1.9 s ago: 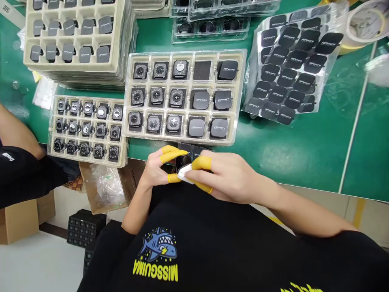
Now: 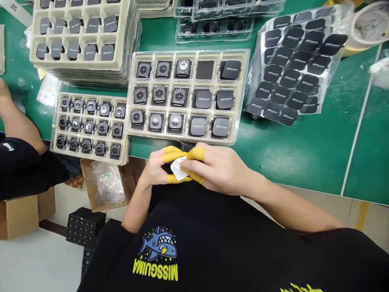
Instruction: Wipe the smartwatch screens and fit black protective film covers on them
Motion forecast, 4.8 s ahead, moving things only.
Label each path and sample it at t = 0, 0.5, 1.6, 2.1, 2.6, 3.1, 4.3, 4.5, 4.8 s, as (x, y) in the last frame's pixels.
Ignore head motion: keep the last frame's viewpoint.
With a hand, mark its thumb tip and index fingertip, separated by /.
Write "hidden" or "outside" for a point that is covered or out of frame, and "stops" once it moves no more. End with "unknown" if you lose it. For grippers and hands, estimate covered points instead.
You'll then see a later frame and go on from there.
black smartwatch body: (178, 165) (180, 184) (166, 208) (177, 190) (172, 182) (169, 179) (180, 165) stops
white wiping cloth: (179, 168) (313, 137) (316, 141) stops
small sheet of black film covers: (189, 148) (195, 163) (191, 178) (201, 175) (202, 178) (196, 166) (197, 165) (200, 160) (201, 159)
black protective film cover: hidden hidden (225, 168) (221, 170) (218, 164) (211, 158) (183, 165) stops
left hand: (190, 180)/(188, 156) (190, 196)/(185, 169) (174, 221)/(178, 193) (185, 205)/(185, 176) (184, 197)/(179, 169) (181, 188)/(173, 165) (192, 178)/(184, 150) stops
right hand: (189, 163)/(186, 167) (309, 143)/(315, 140) (216, 176)/(212, 162) (212, 174)/(212, 172) (211, 165)/(212, 168) (210, 160)/(208, 153) (183, 164)/(190, 167) (181, 162)/(187, 166) (180, 160)/(185, 165)

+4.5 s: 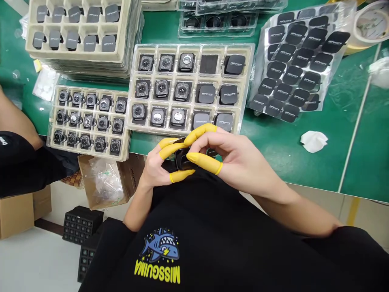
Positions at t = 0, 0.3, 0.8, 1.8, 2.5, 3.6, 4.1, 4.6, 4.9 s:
small sheet of black film covers: (204, 156) (204, 154) (204, 153) (203, 152) (203, 152) (195, 140) (204, 160) (203, 172) (203, 171)
left hand: (195, 173)/(187, 144) (194, 172)/(187, 145) (194, 172)/(185, 144) (192, 170)/(185, 144) (192, 170)/(185, 144) (192, 166)/(183, 143) (192, 174)/(189, 147) (191, 181)/(193, 154) (191, 181)/(192, 153)
right hand: (185, 156)/(191, 161) (184, 155)/(188, 159) (185, 154)/(188, 158) (185, 154)/(187, 158) (184, 154)/(186, 158) (191, 157)/(198, 153) (203, 154)/(210, 158) (187, 162)/(197, 164) (190, 159)/(195, 162)

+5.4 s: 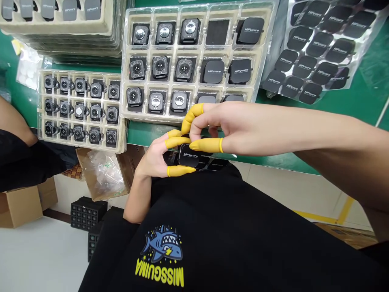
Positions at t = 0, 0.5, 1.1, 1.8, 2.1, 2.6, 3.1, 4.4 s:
black smartwatch body: (188, 157) (188, 155) (188, 156) (188, 155) (187, 155) (183, 150) (177, 154) (211, 29)
small sheet of black film covers: (205, 162) (205, 162) (206, 162) (206, 161) (205, 161) (197, 155) (186, 156) (155, 161)
black protective film cover: (190, 156) (189, 155) (190, 155) (191, 155) (189, 155) (183, 150) (177, 154) (211, 29)
left hand: (193, 173)/(194, 142) (192, 172)/(193, 142) (192, 171)/(193, 142) (193, 172)/(194, 142) (192, 172)/(192, 143) (191, 166)/(189, 137) (186, 164)/(181, 141) (140, 156)/(139, 147)
right hand: (189, 150)/(198, 151) (192, 147)/(198, 151) (193, 148)/(199, 151) (190, 148)/(198, 150) (191, 149)/(197, 150) (190, 145)/(193, 141) (173, 147)/(180, 143) (208, 29)/(214, 12)

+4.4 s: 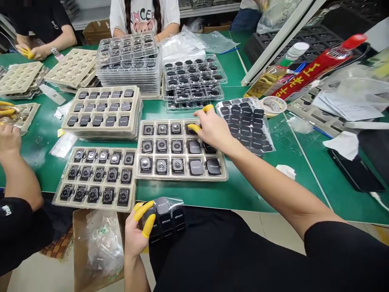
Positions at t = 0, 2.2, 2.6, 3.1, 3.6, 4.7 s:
black smartwatch body: (177, 165) (195, 208) (193, 209) (189, 197) (181, 198) (201, 205)
white wiping cloth: (286, 171) (286, 171) (286, 171) (286, 171) (286, 171) (210, 207)
small sheet of black film covers: (167, 218) (191, 215) (187, 205) (205, 199) (197, 199) (212, 195)
left hand: (152, 213)/(151, 204) (204, 223)/(190, 197) (195, 212)/(192, 195) (193, 202)/(188, 187) (186, 202)/(178, 188) (213, 219)/(210, 192)
right hand: (191, 129)/(192, 121) (196, 210)/(192, 202) (195, 203)/(195, 203) (308, 129)/(310, 133) (319, 111)/(327, 109) (224, 217)/(207, 214)

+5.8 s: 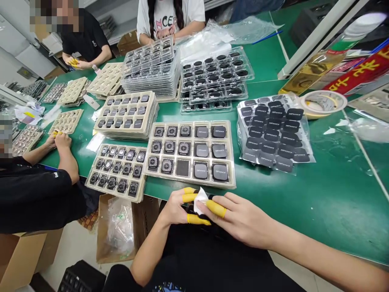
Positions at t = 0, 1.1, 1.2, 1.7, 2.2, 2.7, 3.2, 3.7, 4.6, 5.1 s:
black smartwatch body: (193, 208) (196, 203) (195, 203) (193, 205) (192, 208) (192, 205) (191, 207) (189, 206) (183, 201) (192, 203)
white wiping cloth: (201, 201) (202, 192) (209, 193) (209, 208) (196, 208) (199, 211) (202, 212) (203, 212) (352, 190) (261, 203)
small sheet of black film covers: (205, 213) (210, 216) (209, 213) (205, 197) (207, 199) (204, 197) (202, 197) (200, 197) (199, 200) (207, 201)
black protective film cover: hidden hidden hidden hidden hidden hidden hidden hidden (195, 191) (204, 193)
left hand: (210, 230)/(203, 201) (205, 223)/(198, 194) (203, 222)/(195, 192) (202, 228)/(195, 193) (204, 227)/(200, 197) (201, 225)/(195, 193) (199, 229)/(194, 195) (196, 230)/(191, 195) (190, 221)/(181, 189) (198, 225)/(189, 190)
right hand: (216, 215)/(198, 209) (215, 205)/(195, 198) (223, 203)/(202, 194) (224, 218)/(205, 211) (207, 217)/(194, 211) (213, 221)/(197, 215) (216, 220)/(201, 212) (218, 219)/(202, 214) (334, 192)/(335, 176) unknown

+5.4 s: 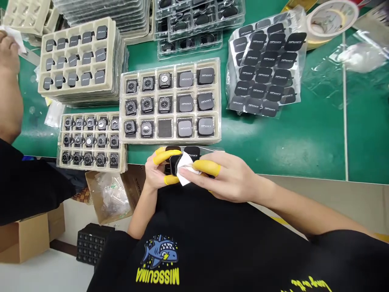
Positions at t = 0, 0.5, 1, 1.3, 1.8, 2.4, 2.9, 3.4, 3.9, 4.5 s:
black smartwatch body: (175, 165) (174, 166) (185, 171) (179, 174) (177, 173) (182, 176) (184, 174) (184, 175) (181, 171) (181, 167)
white wiping cloth: (185, 170) (321, 118) (317, 127) stops
small sheet of black film covers: (190, 155) (188, 160) (200, 162) (196, 165) (196, 165) (197, 166) (196, 167) (198, 169) (196, 175) (193, 167)
black protective film cover: (192, 152) (187, 155) (199, 158) (198, 154) (198, 154) (199, 157) (200, 156) (200, 157) (199, 158) (194, 170)
left hand: (185, 184)/(175, 153) (182, 182)/(173, 154) (192, 188)/(183, 157) (186, 190)/(182, 160) (186, 184)/(179, 159) (193, 187)/(184, 162) (193, 185)/(184, 162) (193, 186)/(184, 164) (190, 182)/(182, 160) (190, 182)/(181, 154)
right hand: (196, 175)/(182, 173) (309, 132)/(309, 116) (225, 166)/(227, 140) (207, 159)/(209, 157) (207, 156)/(207, 161) (204, 153)/(204, 155) (200, 157)/(199, 153) (205, 153)/(203, 156) (205, 155)/(204, 162) (199, 166)/(207, 170)

